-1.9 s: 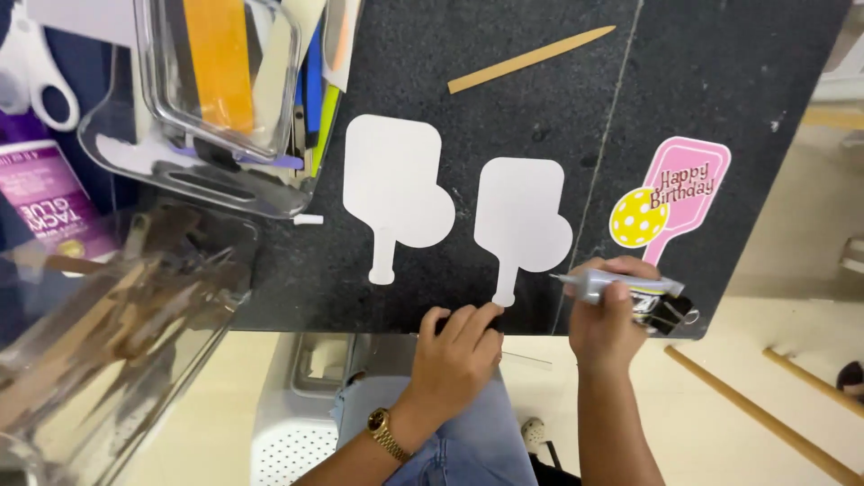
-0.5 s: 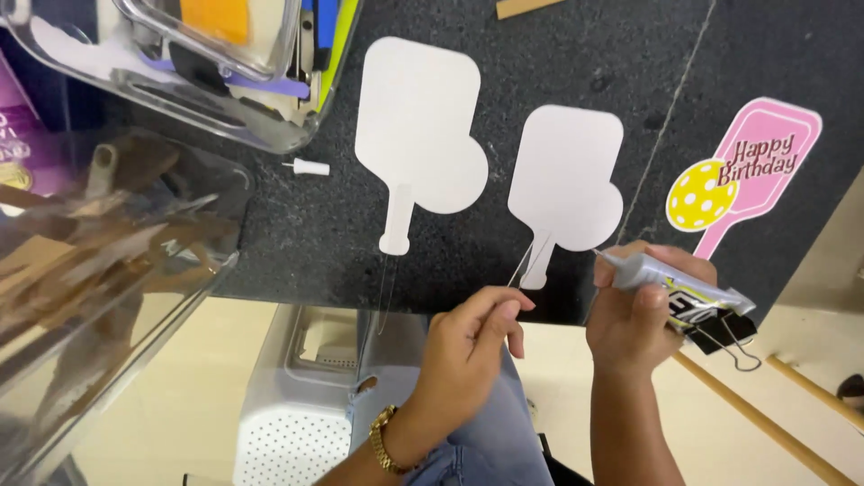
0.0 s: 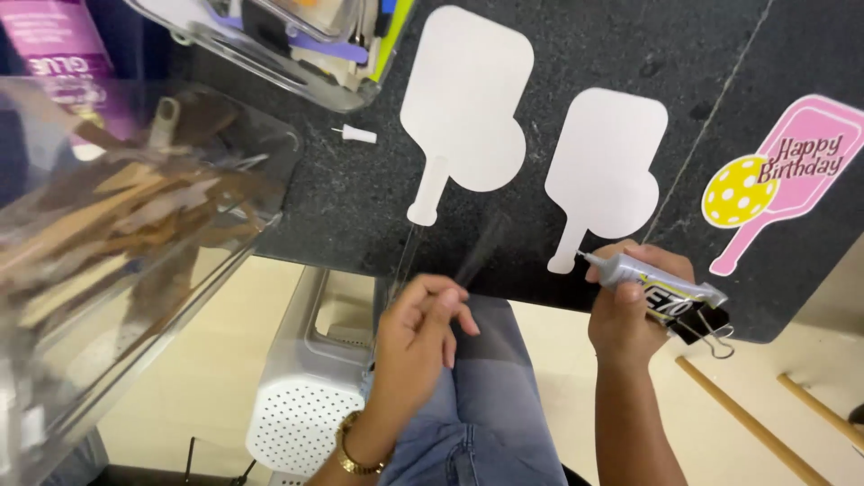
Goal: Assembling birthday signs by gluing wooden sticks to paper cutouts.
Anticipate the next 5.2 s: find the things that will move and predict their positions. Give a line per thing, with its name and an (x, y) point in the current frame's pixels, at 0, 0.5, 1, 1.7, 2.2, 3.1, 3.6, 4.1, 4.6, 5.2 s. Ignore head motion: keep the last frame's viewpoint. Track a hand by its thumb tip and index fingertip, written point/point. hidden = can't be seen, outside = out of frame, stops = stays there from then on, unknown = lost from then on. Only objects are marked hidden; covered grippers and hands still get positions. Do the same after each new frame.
silver glue tube with binder clip: (657, 286) (518, 282) (475, 271) (469, 266) (470, 265) (540, 277) (509, 257) (507, 260) (515, 259) outside
clear acrylic stick: (479, 254) (464, 223) (447, 229) (442, 220) (442, 212) (447, 211) (448, 206) (449, 206) (449, 206) (626, 405)
left hand: (449, 290)/(466, 302) (443, 277)/(467, 269) (425, 271)/(445, 272) (437, 249)/(425, 285) (432, 238)/(424, 273) (433, 235)/(430, 269) (429, 232)/(424, 267) (429, 233)/(421, 269) (429, 234)/(424, 268) (549, 482)/(536, 448)
right hand: (631, 285)/(635, 255) (477, 276)/(493, 251) (449, 272)/(445, 243) (444, 262)/(447, 234) (444, 265)/(445, 234) (499, 279)/(510, 234) (474, 242)/(476, 215) (471, 245)/(472, 218) (481, 247)/(483, 217) outside/(766, 447)

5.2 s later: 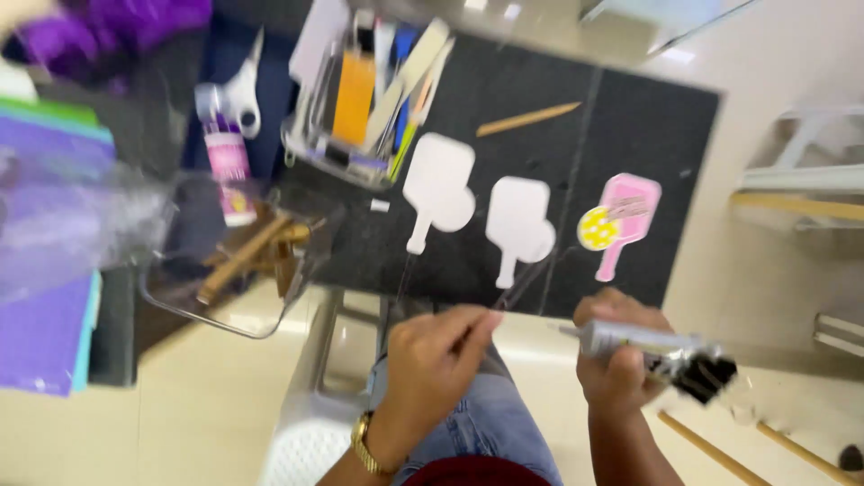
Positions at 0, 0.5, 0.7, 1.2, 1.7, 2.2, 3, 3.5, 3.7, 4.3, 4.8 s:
silver glue tube with binder clip: (648, 351) outside outside outside outside outside outside outside outside outside outside
clear acrylic stick: (524, 286) (706, 416) (719, 425) (706, 426) (702, 440) (694, 446) (704, 473) (702, 485) (698, 478) (691, 447) (680, 446)
left hand: (496, 319)/(494, 322) (620, 461)/(594, 460) (632, 470)/(601, 467) (618, 471)/(580, 479) (616, 482)/outside outside outside outside outside (627, 483)/(590, 485) outside/(586, 481)
right hand: (624, 346)/(599, 315) outside/(734, 473) outside/(750, 477) outside/(718, 470) outside/(729, 474) outside/(740, 474) outside outside outside outside/(848, 484) outside/(805, 449)

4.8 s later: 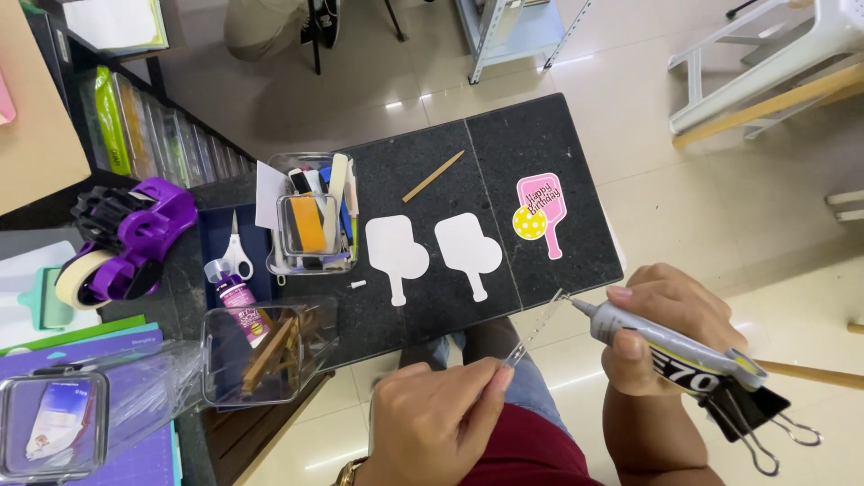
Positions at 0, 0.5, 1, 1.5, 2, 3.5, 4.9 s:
silver glue tube with binder clip: (668, 351) (665, 381) (627, 233) (482, 167) stops
clear acrylic stick: (533, 331) (532, 330) (434, 296) (390, 338) (456, 283) (483, 303) (484, 305)
left hand: (501, 371)/(497, 383) (500, 371)/(496, 381) (425, 335)/(433, 332) (411, 377)/(411, 378) (479, 298)/(501, 297) (463, 266)/(475, 246) (467, 267)/(476, 247)
right hand: (624, 337)/(619, 299) (617, 368)/(610, 320) (602, 206)/(612, 190) (496, 168)/(472, 146) (515, 261)/(502, 269) (487, 320)/(486, 318) (487, 321)/(488, 322)

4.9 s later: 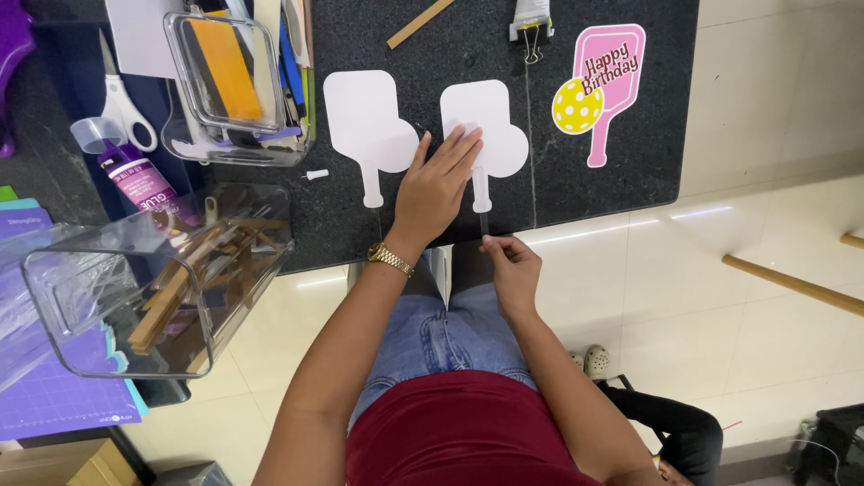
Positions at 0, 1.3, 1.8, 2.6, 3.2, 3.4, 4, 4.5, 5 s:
clear acrylic stick: (483, 219) (484, 220) (484, 221) (485, 224) (466, 223) (461, 216) (454, 196) (455, 197) hidden
white paddle-shaped paper cutout: (482, 131) (482, 131) (482, 131) (482, 131) (461, 131) (453, 123) (448, 103) stops
left hand: (469, 169)/(487, 141) (488, 179)/(485, 140) (488, 178)/(485, 140) (489, 179)/(486, 141) (413, 174)/(427, 152) (398, 195)/(411, 180) (376, 181)/(381, 159) (408, 178)/(412, 148) (429, 172)/(427, 138)
right hand: (484, 236)/(484, 237) (483, 235)/(484, 238) (482, 235)/(483, 239) (509, 241)/(511, 245) (479, 210)/(471, 184) (471, 204)/(466, 175) (462, 184)/(459, 154) (464, 187)/(461, 156) (460, 179)/(452, 156)

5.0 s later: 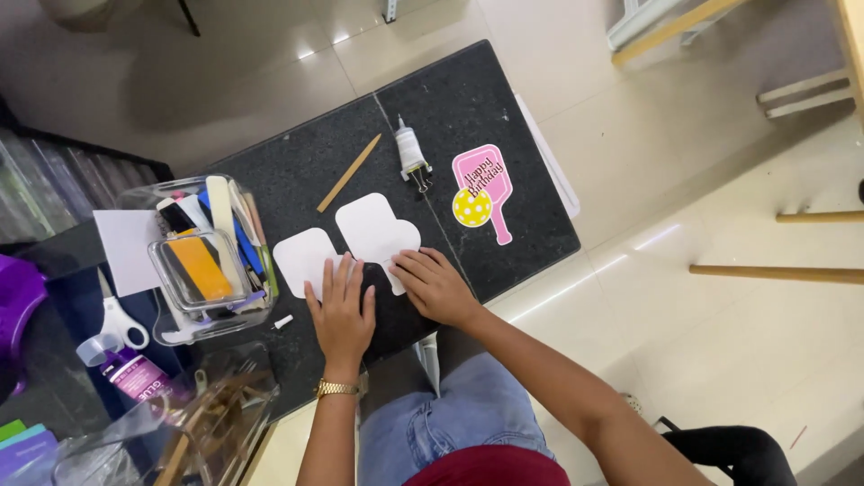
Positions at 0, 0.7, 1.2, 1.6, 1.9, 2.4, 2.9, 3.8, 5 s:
pointed wood-brown stick: (348, 173) (348, 173) (348, 173) (348, 173) (348, 173) (348, 173) (348, 173) (332, 190) (350, 287)
left hand: (374, 286)/(363, 260) (371, 285)/(373, 262) (367, 285)/(372, 262) (363, 302)/(353, 269) (330, 340)/(320, 312) (350, 330)/(338, 303) (355, 327)/(338, 298) (358, 309)/(343, 285) (364, 298)/(334, 261)
right hand: (400, 283)/(387, 267) (406, 280)/(386, 274) (407, 280)/(386, 271) (421, 271)/(401, 255) (418, 283)/(391, 281) (416, 283)/(391, 280) (419, 279)/(392, 274) (354, 187)/(335, 173) (389, 252)/(376, 264)

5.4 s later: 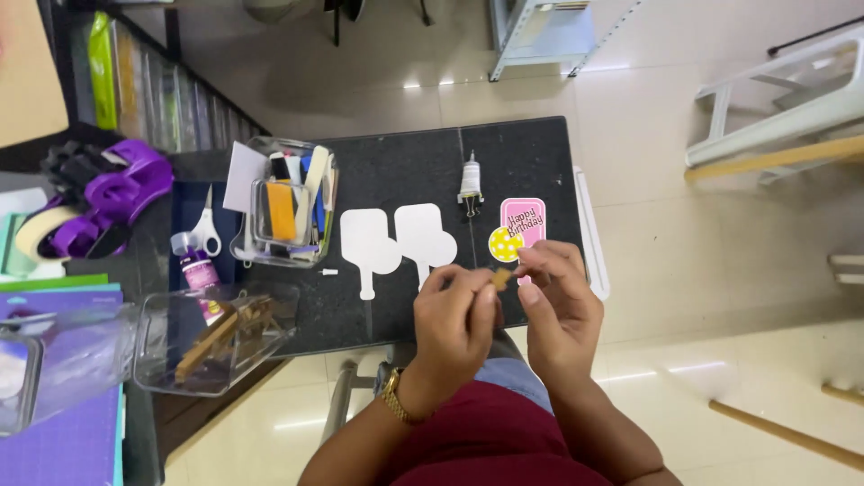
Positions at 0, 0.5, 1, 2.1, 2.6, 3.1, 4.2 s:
pointed wood-brown stick: (499, 279) (541, 319) (551, 326) (551, 308) (489, 282) (494, 287) (442, 296)
left hand: (492, 287)/(507, 284) (529, 322)/(535, 305) (538, 329)/(546, 314) (526, 309)/(536, 299) (480, 256)/(496, 275) (473, 214)/(487, 235) (406, 235)/(421, 240)
right hand: (526, 282)/(518, 258) (551, 313)/(525, 304) (561, 322)/(536, 315) (555, 302)/(553, 305) (487, 327)/(492, 328) (513, 380)/(517, 387) (609, 236)/(616, 244)

